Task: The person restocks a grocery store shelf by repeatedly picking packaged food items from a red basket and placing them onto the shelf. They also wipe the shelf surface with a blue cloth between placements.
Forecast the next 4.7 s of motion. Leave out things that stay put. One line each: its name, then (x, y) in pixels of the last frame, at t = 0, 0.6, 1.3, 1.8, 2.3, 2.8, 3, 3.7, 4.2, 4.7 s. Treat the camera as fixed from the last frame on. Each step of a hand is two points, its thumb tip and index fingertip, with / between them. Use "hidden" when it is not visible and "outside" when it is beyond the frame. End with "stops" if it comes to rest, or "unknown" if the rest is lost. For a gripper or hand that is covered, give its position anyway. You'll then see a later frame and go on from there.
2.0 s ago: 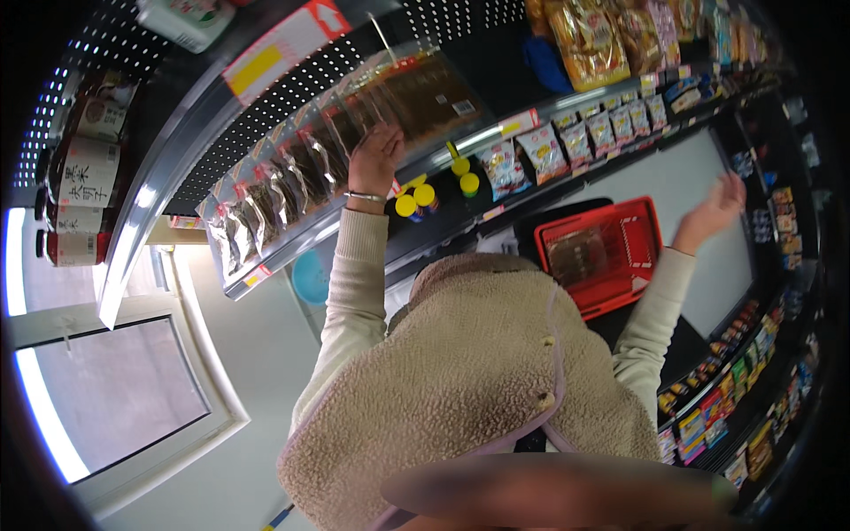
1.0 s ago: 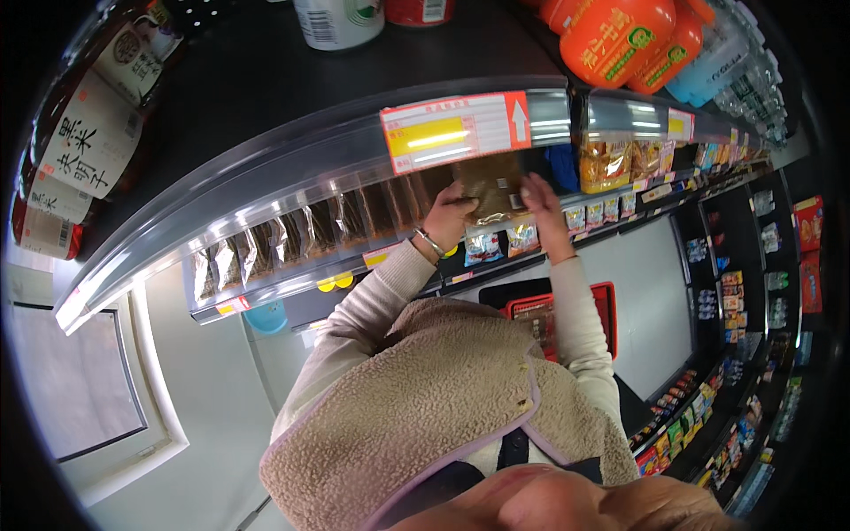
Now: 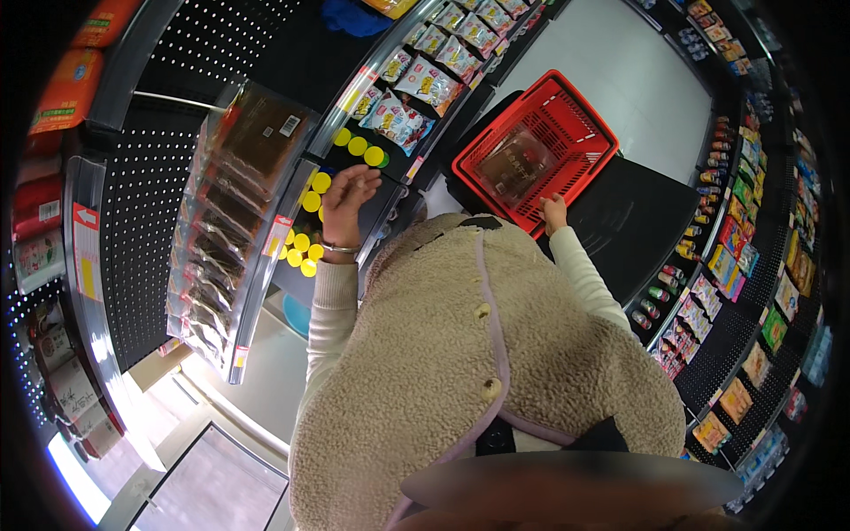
brown dried tofu packet: (263, 129) (263, 129) (281, 134) (349, 83) (547, 154) (508, 172) stops
brown dried tofu packet: (244, 170) (244, 170) (244, 170) (244, 170) (244, 170) (244, 170) (244, 170) (257, 153) (302, 112) (532, 130)
left hand: (360, 181)/(365, 168) (257, 199)/(249, 185) (270, 154)/(268, 134) (347, 147)/(347, 128) (349, 180)/(353, 163) (262, 214)/(268, 195) (243, 218)/(241, 203) (245, 198)/(251, 179) (298, 162)/(290, 141) (345, 172)/(353, 152)
right hand: (543, 197)/(550, 192) (422, 112)/(417, 94) (306, 134)/(295, 107) (392, 85)/(378, 78) (559, 162)/(554, 153) (544, 167)/(544, 161) (503, 127)/(500, 117) (304, 149)/(291, 121) (346, 101)/(338, 84) (537, 160)/(532, 150)

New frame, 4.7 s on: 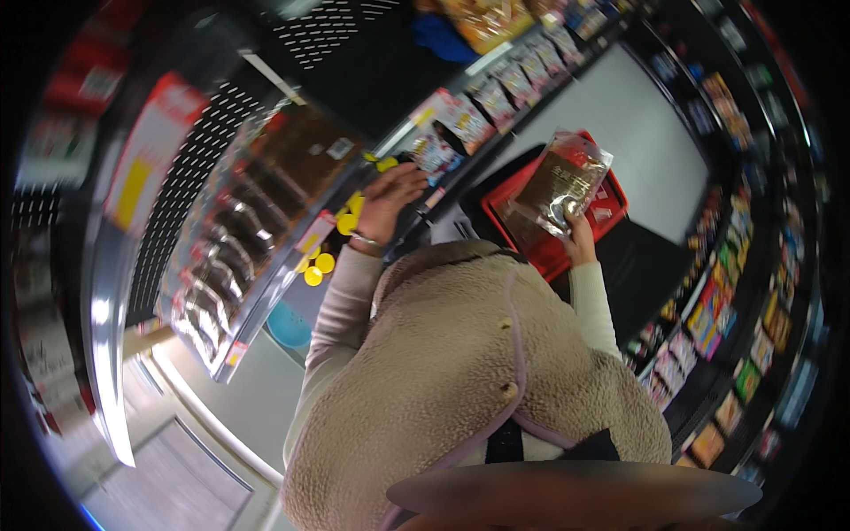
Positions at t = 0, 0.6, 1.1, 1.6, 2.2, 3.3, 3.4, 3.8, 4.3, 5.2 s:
red shopping basket: (556, 206) (556, 206) (556, 206) (556, 206) (556, 206) (556, 206) (556, 206) (558, 206) (553, 206) (518, 235)
black chair: (640, 269) (640, 269) (640, 269) (640, 269) (640, 269) (640, 269) (640, 269) (650, 279) (614, 286) (578, 323)
brown dried tofu packet: (563, 182) (528, 213) (528, 213) (528, 213) (528, 213) hidden hidden hidden hidden hidden
brown dried tofu packet: (308, 149) (308, 149) (308, 149) (319, 144) (413, 106) (518, 224) stops
left hand: (408, 184)/(417, 167) (325, 195)/(338, 177) (284, 201)/(280, 188) (289, 187)/(287, 176) (385, 170)/(385, 152) (433, 262)/(434, 250) (432, 267)/(432, 254) (419, 270)/(421, 257) (321, 297)/(327, 290) (280, 241)/(280, 225)
right hand: (564, 210)/(560, 200) (554, 230)/(557, 227) (444, 135)/(435, 109) (357, 157)/(344, 127) (441, 123)/(430, 112) (511, 269)/(509, 263) (506, 269)/(506, 261) (491, 266)/(508, 248) (506, 267)/(520, 256) (463, 289)/(462, 281)

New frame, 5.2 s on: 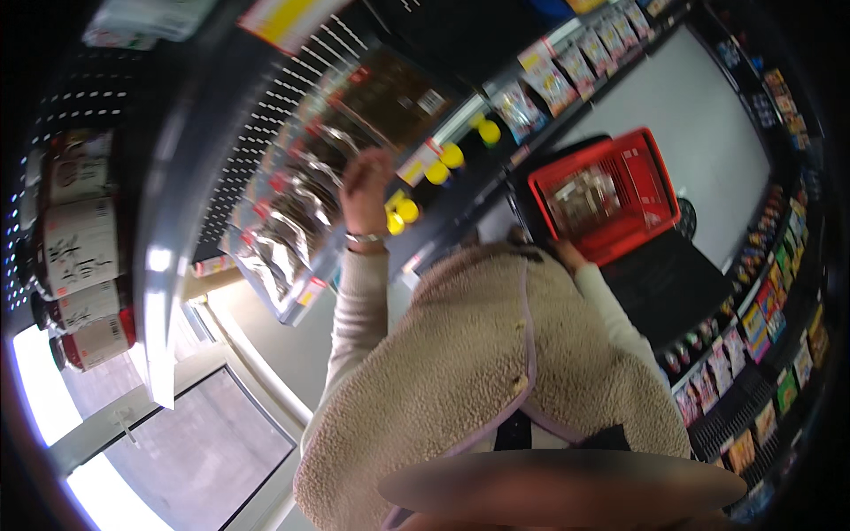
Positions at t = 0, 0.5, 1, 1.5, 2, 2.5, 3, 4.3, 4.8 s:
black chair: (667, 281) (680, 283) (692, 293) stops
brown dried tofu packet: (394, 100) (394, 100) (394, 100) (394, 100) (440, 101) (493, 107) (632, 229) (610, 214) (610, 214)
brown dried tofu packet: (343, 143) (343, 143) (343, 143) (343, 143) (343, 143) (343, 143) (343, 143) (343, 143) (356, 110)
left hand: (378, 169)/(378, 154) (400, 184)/(401, 171) (368, 173)/(364, 158) (362, 139)/(365, 129) (385, 138)/(384, 122) (476, 145)/(481, 129) (482, 174)/(489, 168) (328, 170)/(337, 154) (345, 132)/(356, 126)
right hand: (545, 248)/(544, 240) (564, 247)/(559, 250) (570, 231)/(567, 233) (452, 93)/(449, 69) (425, 118)/(424, 89) (537, 118)/(529, 100) (633, 234)/(635, 227) (400, 131)/(396, 90) (391, 126)/(389, 96)

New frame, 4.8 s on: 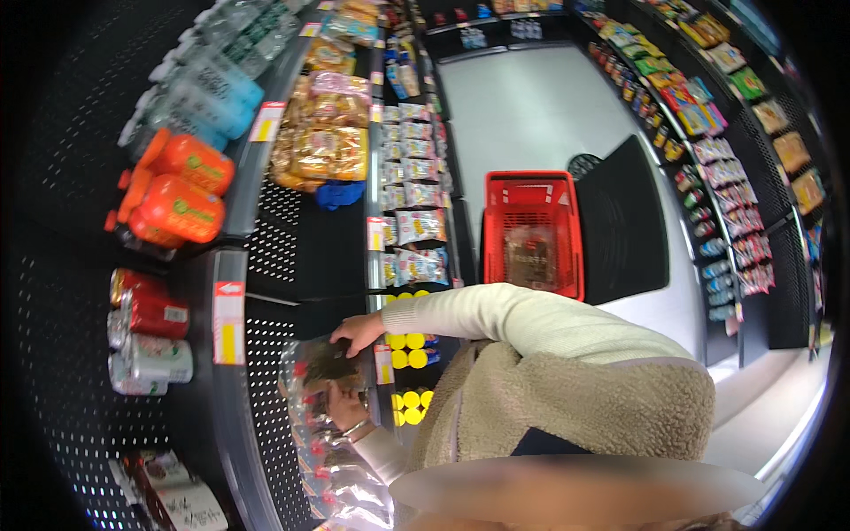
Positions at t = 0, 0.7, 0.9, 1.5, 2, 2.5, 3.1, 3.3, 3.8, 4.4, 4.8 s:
brown dried tofu packet: (323, 368) (374, 292) (453, 250) (528, 266) (528, 266) (528, 266) (528, 266) (528, 266) (528, 266) (528, 266) hidden
clear snack packet with red logo: (333, 403) (333, 403) (333, 403) (333, 403) (333, 403) (333, 403) (331, 381) (331, 381) (366, 319) (551, 242) (527, 261)
left hand: (329, 386)/(333, 377) (396, 341)/(374, 324) (416, 337)/(401, 323) (442, 362)/(428, 350) (362, 446)/(350, 446) (355, 422)/(349, 418) (348, 388)/(344, 385) (352, 386)/(338, 385) (397, 363)/(377, 347) (439, 351)/(434, 341) (408, 379)/(402, 370)
right hand: (350, 359)/(333, 343) (417, 289)/(398, 288) (489, 249)/(479, 246) (560, 264)/(559, 260) (502, 248)/(498, 246) (362, 354)/(340, 344) (368, 358)/(343, 358) (364, 361)/(336, 356) (411, 306)/(402, 306) (561, 248)/(556, 248) (561, 267)/(558, 267)

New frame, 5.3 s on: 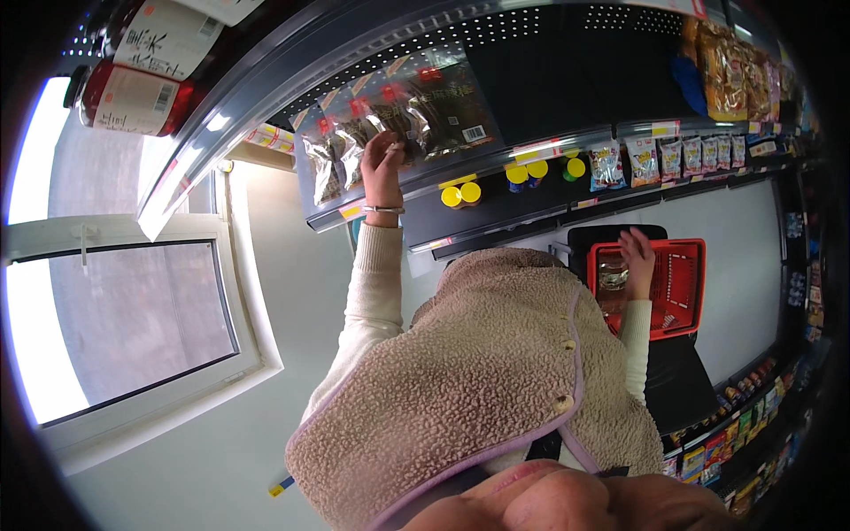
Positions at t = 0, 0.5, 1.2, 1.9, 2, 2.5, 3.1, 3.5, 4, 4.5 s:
clear snack packet with red logo: (446, 106) (444, 101) (492, 80) (633, 308) (633, 289) (627, 285) (635, 284) stops
clear snack packet with red logo: (398, 126) (398, 126) (398, 126) (398, 126) (398, 126) (398, 126) (398, 126) (398, 126) (417, 141) (440, 129)
left hand: (397, 145)/(390, 131) (401, 128)/(413, 121) (453, 123)/(461, 108) (551, 228)/(558, 219) (551, 233)/(557, 223) (543, 251)/(548, 240) (396, 153)/(392, 139) (367, 155)/(361, 140) (388, 142)/(392, 136) (429, 167)/(429, 157)
right hand: (630, 241)/(632, 229) (468, 144)/(477, 109) (522, 127)/(529, 109) (629, 306)/(634, 302) (619, 303)/(622, 299) (629, 301)/(626, 297) (623, 234)/(620, 228) (484, 135)/(484, 115) (450, 135)/(456, 110) (469, 164)/(479, 151)

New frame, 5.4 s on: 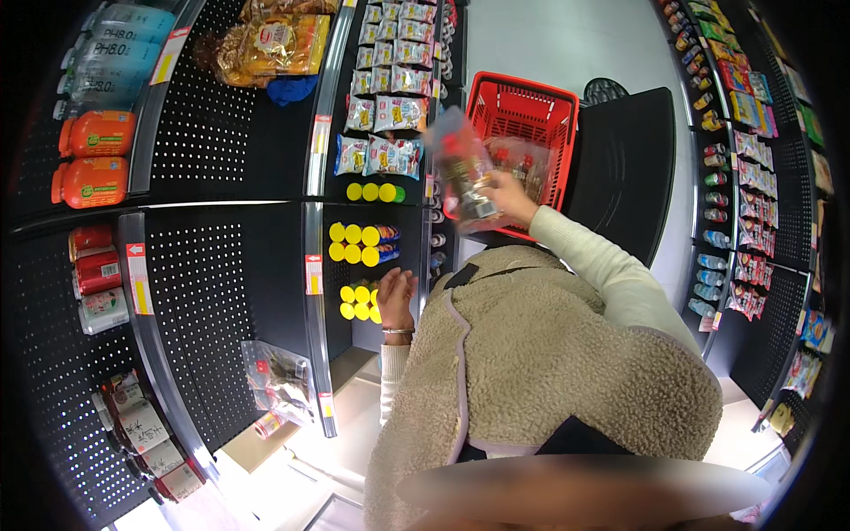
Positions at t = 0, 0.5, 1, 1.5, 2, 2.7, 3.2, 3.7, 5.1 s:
clear snack packet with red logo: (464, 170) (514, 176) (514, 179) (513, 177) (513, 177) hidden hidden hidden hidden
clear snack packet with red logo: (276, 370) (276, 370) (276, 370) (276, 370) (276, 370) (276, 370) (281, 374) (280, 361) (511, 178)
left hand: (401, 276)/(399, 267) (407, 290)/(407, 282) (405, 278)/(406, 271) (396, 287)/(399, 280) (365, 302)/(364, 295) (300, 400)/(294, 401) (296, 393)/(293, 391) (296, 373)/(288, 367) (328, 332)/(323, 327)
right hand: (477, 191)/(475, 184) (522, 201)/(519, 203) (533, 205)/(535, 197) (614, 32)/(636, 21) (458, 178)/(463, 164) (300, 329)/(290, 325) (306, 338)/(291, 327) (292, 335)/(282, 326) (528, 197)/(525, 197)

